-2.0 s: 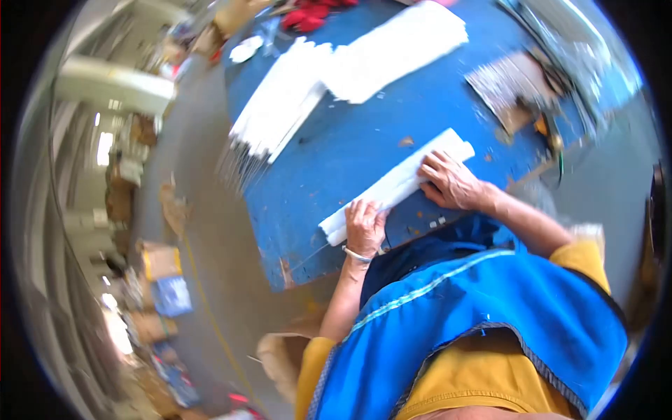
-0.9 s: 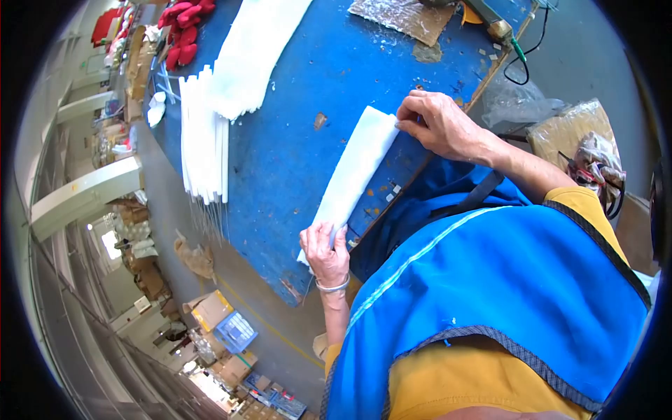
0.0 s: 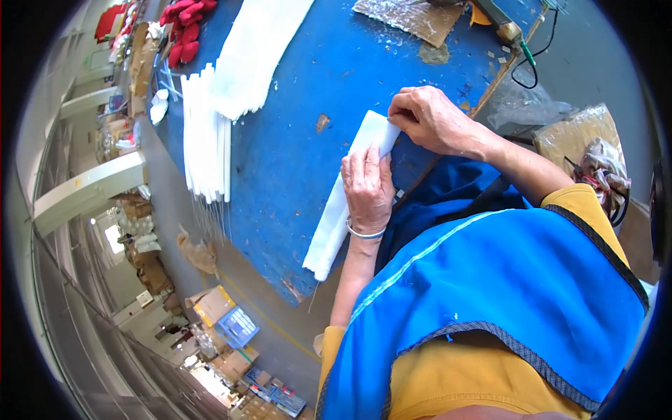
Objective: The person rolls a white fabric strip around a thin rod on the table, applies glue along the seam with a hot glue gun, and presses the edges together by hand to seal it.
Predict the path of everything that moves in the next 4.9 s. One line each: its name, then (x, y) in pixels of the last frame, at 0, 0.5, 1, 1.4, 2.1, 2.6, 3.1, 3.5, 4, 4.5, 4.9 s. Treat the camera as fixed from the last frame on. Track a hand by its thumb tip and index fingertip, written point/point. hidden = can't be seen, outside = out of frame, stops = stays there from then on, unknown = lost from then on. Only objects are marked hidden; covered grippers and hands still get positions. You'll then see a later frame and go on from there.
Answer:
white fabric strip wrapped around a thin rod: (341, 199) (340, 201) (345, 188) (350, 189) (355, 188) (360, 188) (371, 176) stops
left hand: (386, 154)/(375, 143) (388, 157)/(376, 144) (366, 137)/(358, 139) (374, 137)/(371, 137) (372, 145)/(368, 138) (391, 152)/(386, 144) (373, 149)/(372, 144) (375, 150)/(374, 145) (377, 147)/(377, 144) (387, 152)/(386, 144) (394, 156)/(392, 148)
right hand: (394, 119)/(395, 116) (397, 131)/(399, 122) (390, 132)/(395, 124) (395, 139)/(396, 127) (402, 145)/(404, 138) (403, 144)/(405, 142) (408, 148)/(405, 145) (409, 150)/(403, 143) (406, 151)/(401, 140) (419, 151)/(418, 141) (416, 147)/(416, 143)

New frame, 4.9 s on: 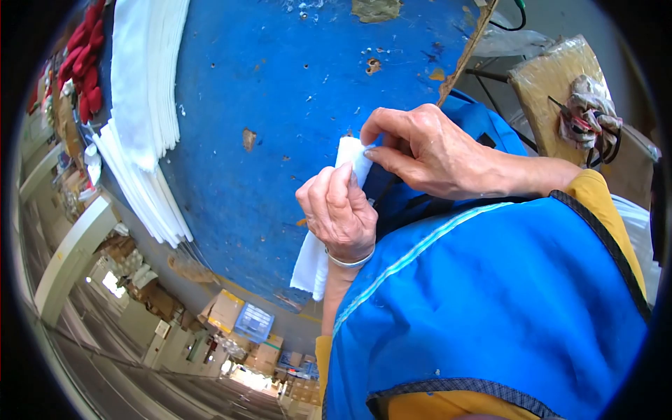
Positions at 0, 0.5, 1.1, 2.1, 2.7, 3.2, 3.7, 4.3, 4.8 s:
white fabric strip wrapped around a thin rod: (333, 210) (335, 209) (335, 210) (333, 213) (333, 213) (333, 212) (333, 213) (347, 201) (353, 207)
left hand: (351, 169)/(344, 160) (361, 166)/(355, 157) (336, 165)/(332, 158) (358, 168)/(351, 158) (364, 170)/(356, 163) (365, 170)/(357, 160) (368, 174)/(360, 161) (361, 193)/(346, 167) (358, 208)/(346, 184)
right hand: (378, 153)/(376, 144) (377, 147)/(374, 140) (375, 154)/(356, 142) (384, 154)/(377, 145) (376, 155)/(376, 148) (378, 154)/(377, 150) (372, 157)/(374, 148) (379, 188)/(378, 176) (380, 209)/(373, 186)

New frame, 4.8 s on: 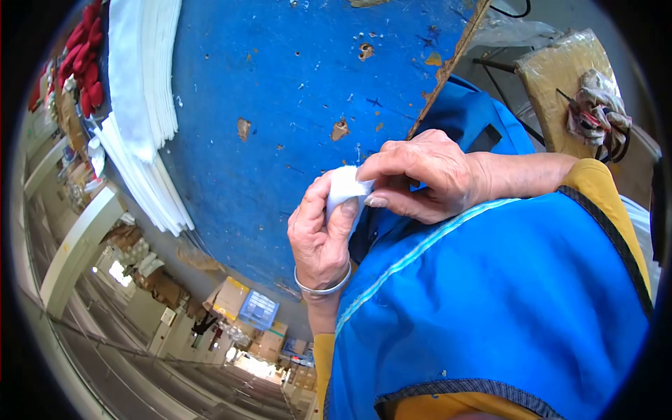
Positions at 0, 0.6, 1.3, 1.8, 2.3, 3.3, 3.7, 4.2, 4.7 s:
white fabric strip wrapped around a thin rod: (344, 197) (348, 193) (352, 206) (350, 207) (348, 208) (345, 211) stops
left hand: (351, 198)/(340, 173) (345, 193)/(339, 165) (334, 194)/(346, 169) (333, 194)/(350, 170) (333, 196)/(346, 165) (375, 220)/(339, 183) (372, 215)/(338, 185) (380, 210)/(337, 179) (378, 204)/(337, 174)
right hand: (372, 200)/(363, 176) (377, 185)/(370, 173) (382, 187)/(374, 177) (377, 186)/(370, 177) (377, 187)/(366, 177) (372, 206)/(365, 194) (373, 210)/(366, 201) (374, 206)/(361, 193) (365, 198)/(356, 184)

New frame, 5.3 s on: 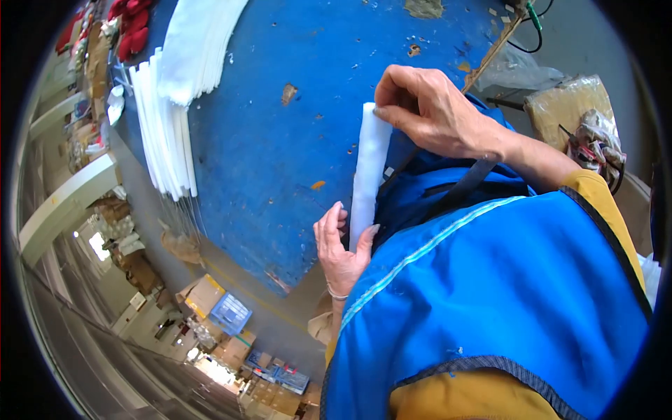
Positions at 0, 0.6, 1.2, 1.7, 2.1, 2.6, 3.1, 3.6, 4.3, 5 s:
white fabric strip wrapped around a thin rod: (366, 184) (350, 184) (318, 165) (313, 165) stops
left hand: (379, 226)/(337, 202) (332, 208)/(324, 200) (307, 168)/(301, 162) (316, 158)/(304, 154) (325, 155)/(314, 149) (330, 153)/(317, 140) (315, 134)/(312, 133) (326, 148)/(321, 142) (326, 145)/(320, 142) (326, 142)/(323, 139)
right hand: (382, 113)/(386, 104) (376, 92)/(382, 89) (394, 74)/(402, 71) (391, 73)/(399, 69) (394, 77)/(402, 73) (383, 78)/(388, 71) (378, 73)/(386, 68) (378, 71)/(384, 68) (376, 72)/(383, 66) (385, 82)/(368, 75)

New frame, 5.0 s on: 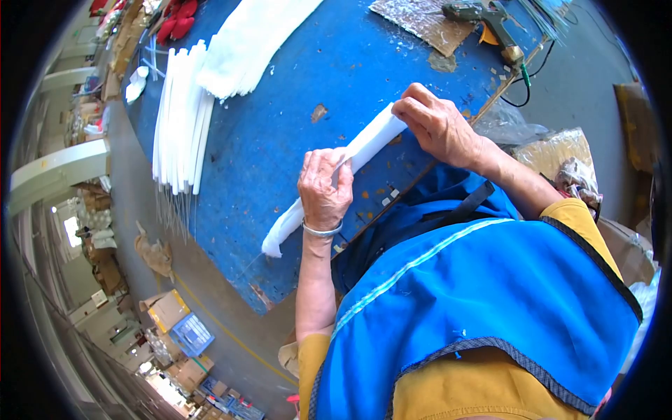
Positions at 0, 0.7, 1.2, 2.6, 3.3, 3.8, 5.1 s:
white fabric strip wrapped around a thin rod: (333, 173) (336, 172) (334, 173) (338, 169) (334, 170) (335, 171) (321, 186)
right hand: (405, 116)/(395, 107) (411, 118)/(396, 105) (410, 118)/(398, 107) (399, 110)/(408, 109) (399, 108)/(408, 107) (399, 108)/(406, 107) (379, 143)/(365, 113)

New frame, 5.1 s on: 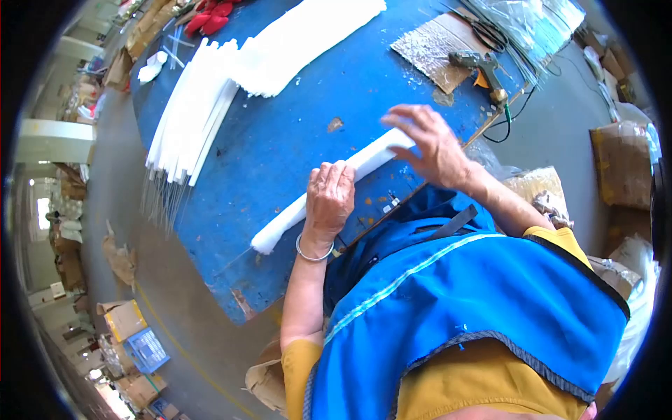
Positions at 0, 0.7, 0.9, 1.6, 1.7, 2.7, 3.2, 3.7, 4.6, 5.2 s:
dark green hot glue gun: (482, 69) (482, 69) (482, 69) (482, 69) (482, 69) (474, 77) (406, 190) (392, 191) (401, 185) (409, 179)
right hand: (392, 150)/(386, 123) (413, 154)/(406, 127) (408, 139)/(405, 130) (407, 126)/(410, 125) (406, 125)/(410, 125) (474, 92)/(488, 85) (420, 204)/(421, 186) (408, 201)/(405, 185) (414, 196)/(421, 182) (423, 191)/(427, 177)

